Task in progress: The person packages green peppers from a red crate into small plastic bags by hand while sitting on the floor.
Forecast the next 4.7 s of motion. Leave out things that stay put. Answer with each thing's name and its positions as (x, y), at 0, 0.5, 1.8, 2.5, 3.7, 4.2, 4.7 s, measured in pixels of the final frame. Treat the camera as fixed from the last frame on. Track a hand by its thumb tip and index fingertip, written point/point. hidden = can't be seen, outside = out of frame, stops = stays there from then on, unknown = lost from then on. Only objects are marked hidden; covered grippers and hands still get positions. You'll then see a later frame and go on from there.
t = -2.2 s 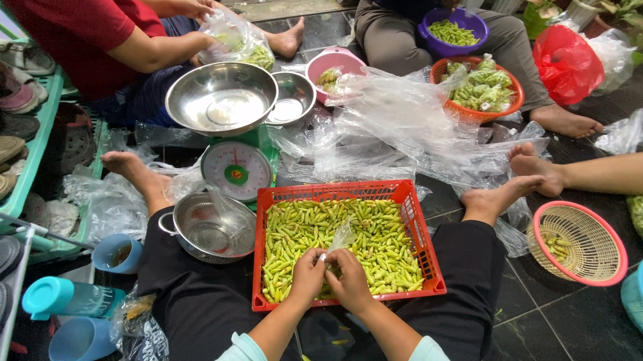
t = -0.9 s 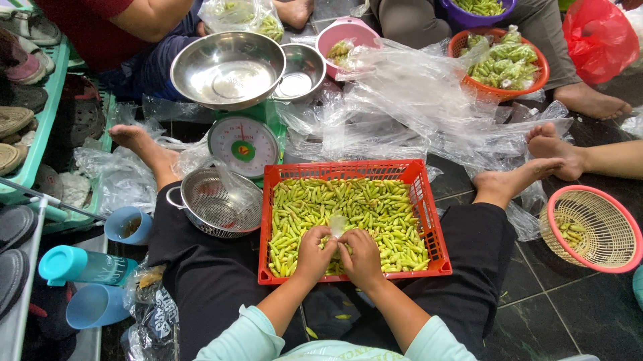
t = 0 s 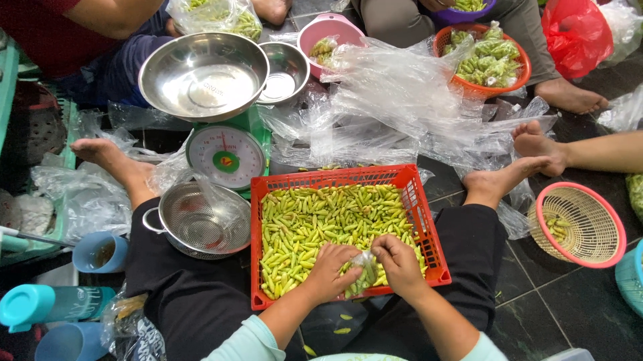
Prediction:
small knotted plastic bag of green peppers: (362, 274) (501, 56) hidden hidden hidden hidden hidden
small clear plastic bag: hidden hidden (322, 210) (329, 222) (331, 240) (314, 242) (329, 255)
left hand: (359, 272)/(360, 257) (359, 275)/(361, 258) (339, 258)/(337, 255) (337, 269)/(335, 261) (327, 242)/(326, 238) (337, 260)/(338, 249) (332, 263)/(332, 228)
right hand: (376, 251)/(373, 252) (511, 72)/(513, 60) (351, 247)/(347, 235) (354, 249)/(351, 245) (344, 251)/(344, 241) (340, 255)/(333, 246) (339, 264)/(329, 264)

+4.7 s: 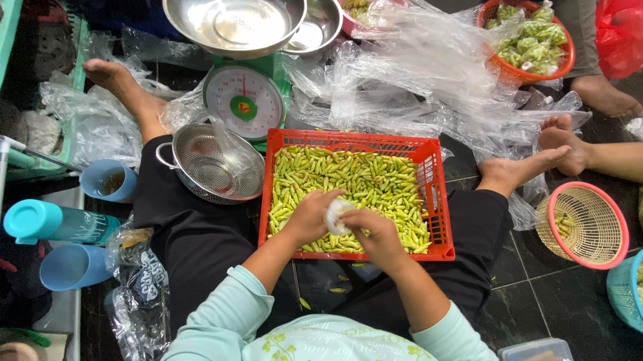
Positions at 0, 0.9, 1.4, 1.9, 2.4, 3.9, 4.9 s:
small clear plastic bag: (339, 217) (274, 194) (324, 170) (346, 180) (339, 182) (347, 196) (343, 195)
left hand: (338, 225)/(343, 191) (293, 174)/(275, 155) (335, 186)/(317, 156) (349, 194)/(341, 161) (351, 194)/(344, 165) (354, 214)/(349, 161) (350, 210)/(342, 159)
right hand: (349, 226)/(341, 224) (286, 213)/(284, 187) (311, 234)/(316, 191) (377, 192)/(373, 173) (342, 184)/(341, 164) (341, 232)/(351, 209) (354, 197)/(351, 177)

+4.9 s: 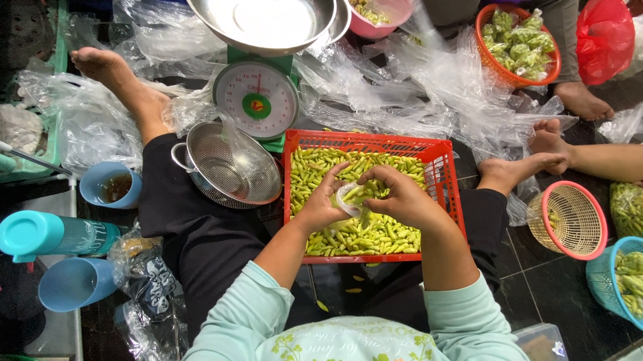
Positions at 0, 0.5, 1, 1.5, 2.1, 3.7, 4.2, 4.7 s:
small clear plastic bag: (349, 200) (351, 199) (351, 199) (354, 202) (352, 199) hidden (301, 22) (301, 22)
left hand: (357, 216)/(347, 162) (358, 216)/(346, 160) (358, 215)/(344, 160) (360, 217)/(349, 162) (360, 215)/(348, 163) (314, 175)/(310, 151) (331, 176)/(321, 165) (332, 182)/(321, 173)
right hand: (365, 203)/(361, 183) (375, 193)/(359, 181) (332, 245)/(341, 231) (375, 211)/(373, 196) (372, 201)/(361, 185) unknown

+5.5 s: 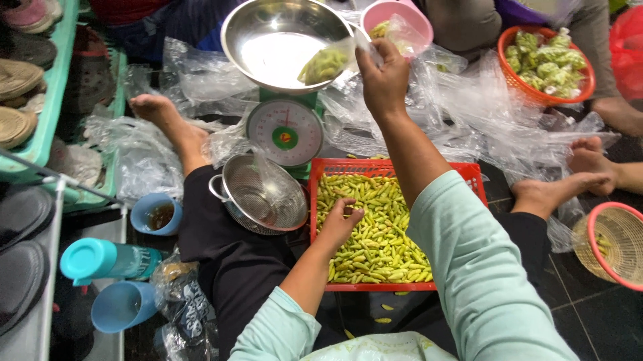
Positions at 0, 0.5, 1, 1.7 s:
small clear plastic bag: (331, 62) (395, 223) (401, 253) (401, 253)
left hand: (362, 212)/(356, 202) (369, 225)/(351, 193) (402, 254)/(402, 250) (407, 256)/(407, 251)
right hand: (362, 51)/(364, 52) (406, 186)/(406, 174) (457, 247)/(457, 239) (451, 262)/(446, 261)

